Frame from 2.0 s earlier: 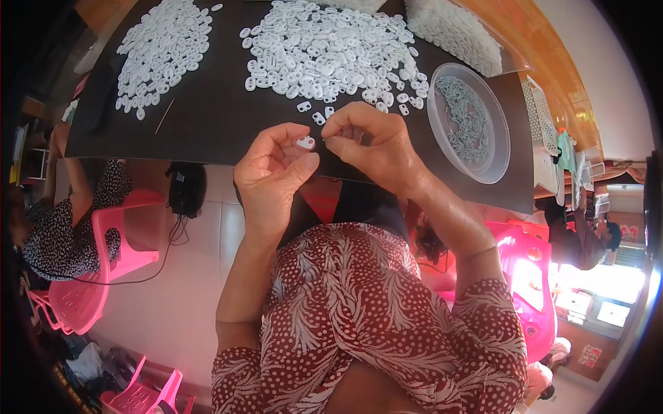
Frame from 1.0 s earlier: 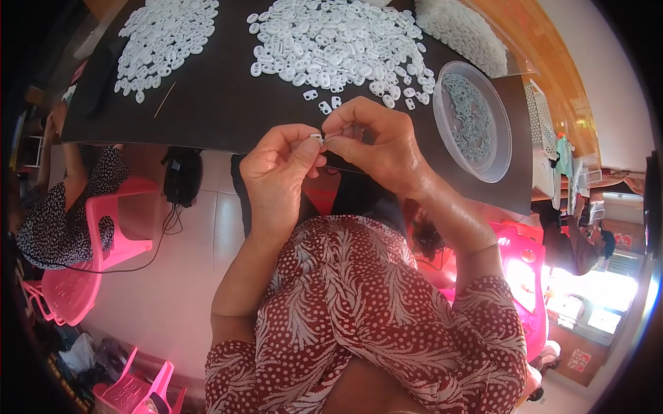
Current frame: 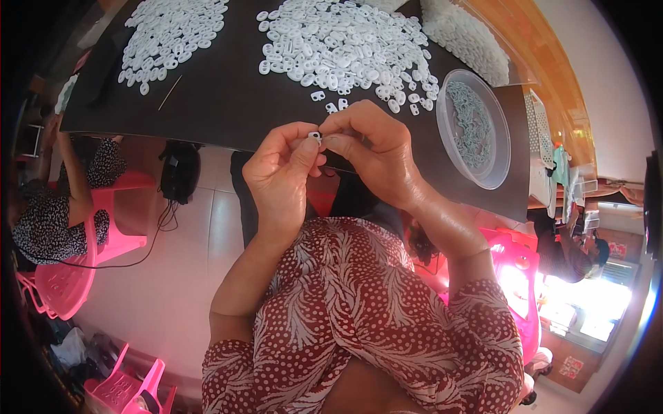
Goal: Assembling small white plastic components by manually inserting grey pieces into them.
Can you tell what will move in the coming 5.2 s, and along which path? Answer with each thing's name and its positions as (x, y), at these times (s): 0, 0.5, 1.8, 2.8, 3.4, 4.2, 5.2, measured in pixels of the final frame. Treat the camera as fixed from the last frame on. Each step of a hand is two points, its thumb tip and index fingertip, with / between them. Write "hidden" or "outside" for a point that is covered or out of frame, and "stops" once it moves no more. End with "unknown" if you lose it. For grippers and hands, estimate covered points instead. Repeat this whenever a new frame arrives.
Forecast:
small grey metal spring: hidden hidden (332, 136) (324, 120) (327, 132) hidden hidden
white oval plastic housing: (394, 106) (394, 106) (377, 107) (343, 130) (343, 123) (328, 131) (327, 130)
left hand: (313, 138)/(314, 128) (311, 142)/(312, 135) (322, 136)/(324, 126) (313, 123)/(314, 114) (317, 137)/(317, 125) (318, 140)/(317, 129) (313, 133)/(315, 117)
right hand: (331, 141)/(330, 132) (327, 141)/(329, 139) (384, 114)/(385, 107) (344, 134)/(339, 124) (352, 122)/(342, 111) (339, 130)/(330, 121) (331, 148)/(332, 118)

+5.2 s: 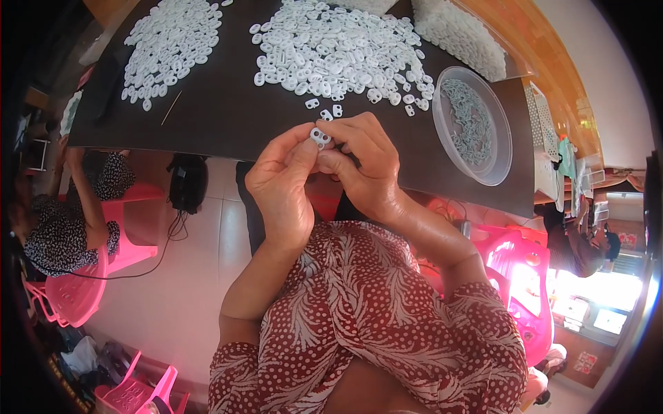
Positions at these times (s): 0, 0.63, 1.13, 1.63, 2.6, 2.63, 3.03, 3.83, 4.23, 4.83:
white two-hole plastic insert: (317, 143) (315, 150) (314, 154) (311, 159) (310, 167) (311, 167) (312, 168) hidden hidden hidden
white oval plastic housing: (320, 137) (316, 142) (315, 146) (310, 150) (310, 159) (310, 159) (310, 160) (310, 162) hidden hidden
left hand: (307, 140)/(308, 125) (305, 145)/(307, 129) (304, 155)/(304, 135) (299, 158)/(299, 140) (297, 166)/(296, 143) (297, 167)/(297, 144) (297, 168)/(299, 146) (295, 166)/(300, 151) (302, 132)/(302, 114) (303, 109)/(299, 107)
right hand: (326, 154)/(325, 125) (324, 157)/(322, 129) (323, 160)/(321, 131) (319, 166)/(318, 137) (315, 171)/(317, 145) (315, 172)/(317, 145) (313, 172)/(318, 145) (306, 169)/(316, 149) (403, 80)/(403, 74) (497, 12)/(499, 10)

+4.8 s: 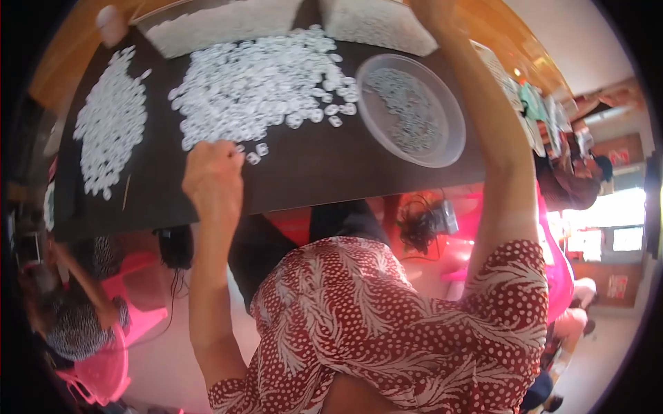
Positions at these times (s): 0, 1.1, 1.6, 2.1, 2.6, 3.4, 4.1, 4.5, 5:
small grey metal spring: hidden hidden hidden hidden (273, 125) (281, 139) (288, 153) (288, 152) (284, 158)
left hand: (234, 156)/(229, 156) (239, 152)/(235, 152) (289, 158)/(285, 147) (260, 146)/(263, 145) (234, 147)/(235, 150) (261, 168)/(268, 173) (253, 169)/(257, 161) (255, 174)/(253, 166) (257, 176)/(251, 171)
right hand: outside (383, 98)/(386, 99) (353, 124)/(351, 128) (271, 144)/(269, 149) (277, 127)/(280, 123) (279, 165)/(274, 163) (299, 153)/(302, 151) (296, 154)/(300, 151) (292, 159)/(295, 155)

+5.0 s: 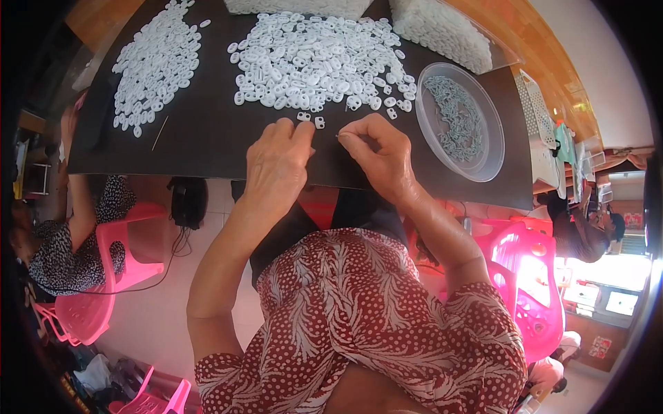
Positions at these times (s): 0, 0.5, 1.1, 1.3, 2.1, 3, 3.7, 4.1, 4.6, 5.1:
white two-hole plastic insert: hidden (302, 157) (301, 158) (300, 159) (293, 154) (286, 148) (277, 137) (277, 137) (277, 146) (283, 152)
small grey metal spring: (338, 137) (311, 151) (307, 159) hidden hidden (293, 145) (284, 134) (283, 135) (287, 143) (290, 151)
left hand: (306, 148)/(302, 141) (300, 154)/(302, 150) (300, 159)/(302, 156) (303, 162)/(303, 161) (292, 157)/(295, 153) (284, 149)/(283, 143) (274, 137)/(277, 134) (272, 138)/(275, 135) (271, 146)/(275, 143) (280, 155)/(277, 146)
right hand: (346, 139)/(349, 136) (322, 152)/(324, 150) (316, 160)/(317, 160) (312, 160)/(313, 162) (307, 155)/(307, 157) (310, 105)/(318, 99) (304, 139)/(300, 141) (304, 136)/(297, 132) (302, 143)/(296, 131) (309, 137)/(304, 131)

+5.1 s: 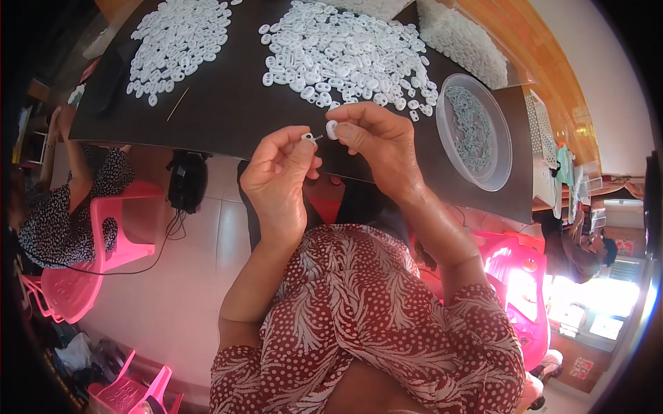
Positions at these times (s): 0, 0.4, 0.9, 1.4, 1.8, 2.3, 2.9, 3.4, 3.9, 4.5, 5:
white two-hole plastic insert: (308, 139) (311, 141) (311, 142) (311, 143) (311, 144) (311, 144) (315, 144) (321, 144) (331, 146) (341, 146) (343, 144)
white oval plastic housing: (331, 129) (329, 129) (326, 131) (326, 132) (326, 132) (324, 135) (319, 138) (325, 138) (334, 139) (342, 140) (344, 137)
left hand: (307, 140)/(305, 131) (312, 144)/(307, 132) (310, 144)/(307, 135) (313, 146)/(306, 137) (311, 146)/(307, 137) (311, 146)/(307, 136) (315, 146)/(311, 135) (323, 145)/(319, 123) (323, 142)/(323, 124) (332, 147)/(328, 125) (337, 147)/(334, 123)
right hand: (338, 127)/(334, 120) (337, 128)/(333, 121) (336, 130)/(331, 123) (335, 131)/(330, 125) (334, 130)/(329, 125) (332, 133)/(327, 127) (331, 140)/(326, 131) (336, 148)/(331, 131) (338, 158)/(336, 130) (346, 154)/(350, 124) (351, 147)/(352, 119)

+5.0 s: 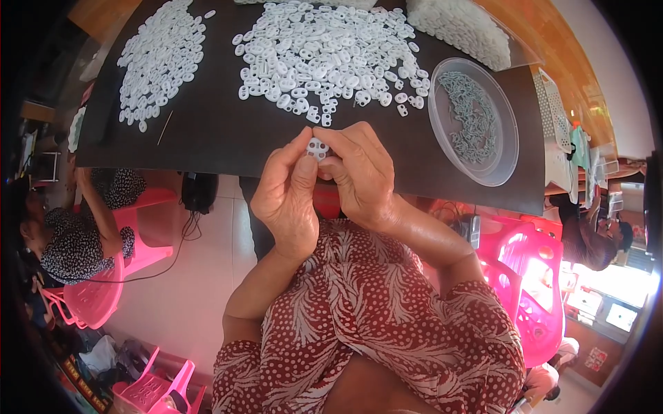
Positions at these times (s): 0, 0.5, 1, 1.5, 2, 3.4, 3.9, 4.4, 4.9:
white oval plastic housing: (317, 148) (312, 152) (312, 154) (322, 164) (321, 163) hidden hidden hidden hidden
white two-hole plastic insert: (313, 117) (313, 117) (313, 117) (313, 117) (313, 117) hidden (316, 146) (313, 142) (310, 138)
left hand: (309, 160)/(305, 134) (303, 163)/(299, 142) (298, 162)/(298, 139) (308, 176)/(310, 153) (311, 173)/(313, 154) (302, 117)/(308, 114) (305, 108)/(308, 112) (327, 142)/(326, 140) (308, 132)/(311, 127)
right hand: (327, 156)/(321, 129) (319, 165)/(318, 138) (312, 166)/(319, 140) (314, 173)/(327, 151) (317, 172)/(326, 150) outside (369, 108)/(367, 98) (358, 110)/(362, 107) (356, 113)/(356, 111)

